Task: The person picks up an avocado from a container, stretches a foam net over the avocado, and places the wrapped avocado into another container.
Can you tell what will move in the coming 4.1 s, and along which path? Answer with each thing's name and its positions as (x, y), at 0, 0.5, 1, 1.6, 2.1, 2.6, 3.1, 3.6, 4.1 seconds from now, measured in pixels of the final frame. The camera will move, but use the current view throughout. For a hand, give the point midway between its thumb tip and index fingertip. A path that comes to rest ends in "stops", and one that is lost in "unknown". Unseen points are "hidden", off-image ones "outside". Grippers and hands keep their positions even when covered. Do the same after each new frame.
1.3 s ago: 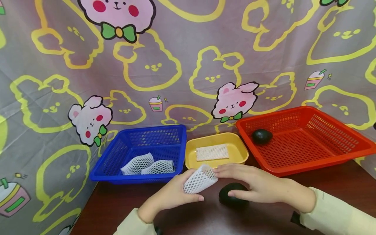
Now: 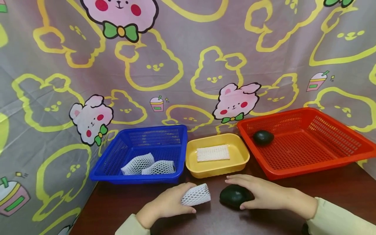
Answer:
dark green avocado: (236, 196) (236, 196) (236, 196) (234, 196) (232, 193) (229, 193) (228, 193) (226, 196) (225, 198)
white foam net: (196, 195) (196, 194) (198, 193) (199, 194) (201, 195) (205, 194) (209, 195) (211, 197) (210, 198)
left hand: (197, 200) (197, 198) (198, 198) (200, 198) (201, 200) (205, 199) (210, 200) stops
right hand: (232, 195) (233, 194) (233, 196) (233, 196) (231, 193) (227, 194) (226, 195) (224, 199) (229, 196)

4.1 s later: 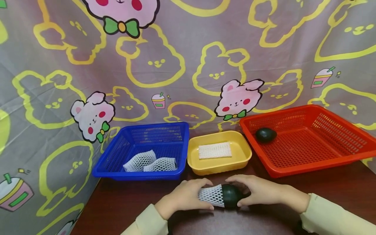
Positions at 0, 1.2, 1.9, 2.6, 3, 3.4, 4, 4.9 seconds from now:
dark green avocado: (227, 196) (225, 205) (225, 205) (223, 204) (223, 205) (222, 204) (222, 204) (216, 201)
white foam net: (211, 196) (217, 201) (220, 203) (216, 201) (217, 203) (219, 203) (221, 203) (216, 201)
left hand: (214, 197) (224, 203) (226, 207) (218, 203) (220, 206) (222, 206) (225, 207) (214, 202)
right hand: (231, 194) (233, 210) (232, 208) (237, 212) (235, 216) (233, 214) stops

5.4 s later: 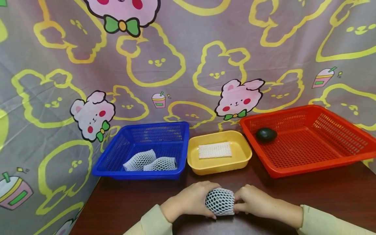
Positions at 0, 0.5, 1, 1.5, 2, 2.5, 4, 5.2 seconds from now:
dark green avocado: (219, 201) (217, 200) (219, 199) (219, 198) (218, 196) (219, 198) (219, 186) (200, 179)
white foam net: (220, 201) (218, 200) (220, 199) (221, 198) (220, 196) (220, 198) (220, 186) (202, 179)
left hand: (219, 204) (214, 199) (215, 198) (218, 199) (216, 197) (217, 197) (219, 188) (200, 180)
right hand: (233, 212) (236, 209) (238, 213) (238, 213) (237, 211) (243, 201) (261, 164) (267, 135)

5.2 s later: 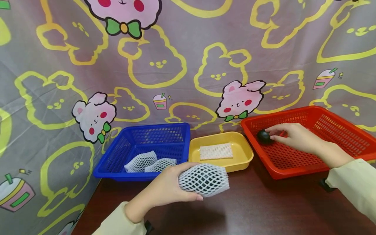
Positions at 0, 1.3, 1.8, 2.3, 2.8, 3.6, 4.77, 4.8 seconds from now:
dark green avocado: (202, 180) (165, 144) (165, 138) (167, 140) (169, 146) (173, 148) (170, 151) (170, 151)
white foam net: (203, 180) (166, 144) (166, 138) (167, 140) (169, 145) (173, 147) (169, 151) (169, 151)
left hand: (202, 181) (162, 147) (160, 141) (161, 143) (165, 147) (167, 149) (168, 143) (168, 142)
right hand: (268, 136) (269, 137) (268, 134) (267, 134) (264, 138) (263, 144) (266, 141) (266, 141)

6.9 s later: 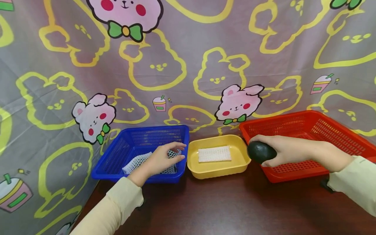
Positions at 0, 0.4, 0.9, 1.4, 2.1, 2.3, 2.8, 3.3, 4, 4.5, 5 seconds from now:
dark green avocado: (262, 152) (251, 165) (244, 176) (241, 190) (237, 203) (236, 206) stops
left hand: (185, 152) (188, 155) (195, 153) (209, 151) (220, 150) (221, 151) (217, 154) (213, 155) (211, 158) stops
right hand: (256, 157) (245, 169) (239, 179) (237, 193) (233, 205) (232, 208) (228, 208) (226, 207) (232, 206) (234, 206) (237, 204)

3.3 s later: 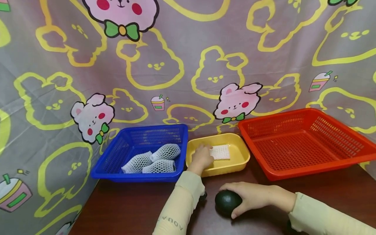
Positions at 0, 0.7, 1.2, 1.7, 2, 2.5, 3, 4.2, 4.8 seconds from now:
white foam net: (217, 153) (216, 153) (217, 154) (216, 153) (217, 148) (217, 149) (216, 153) (218, 165) (211, 179)
left hand: (212, 154) (210, 157) (209, 155) (210, 157) (210, 154) (209, 154) (209, 157) (218, 171) (220, 164)
right hand: (225, 205) (231, 204) (232, 204) (236, 203) (235, 197) (235, 186) (235, 173) (227, 169) (220, 178)

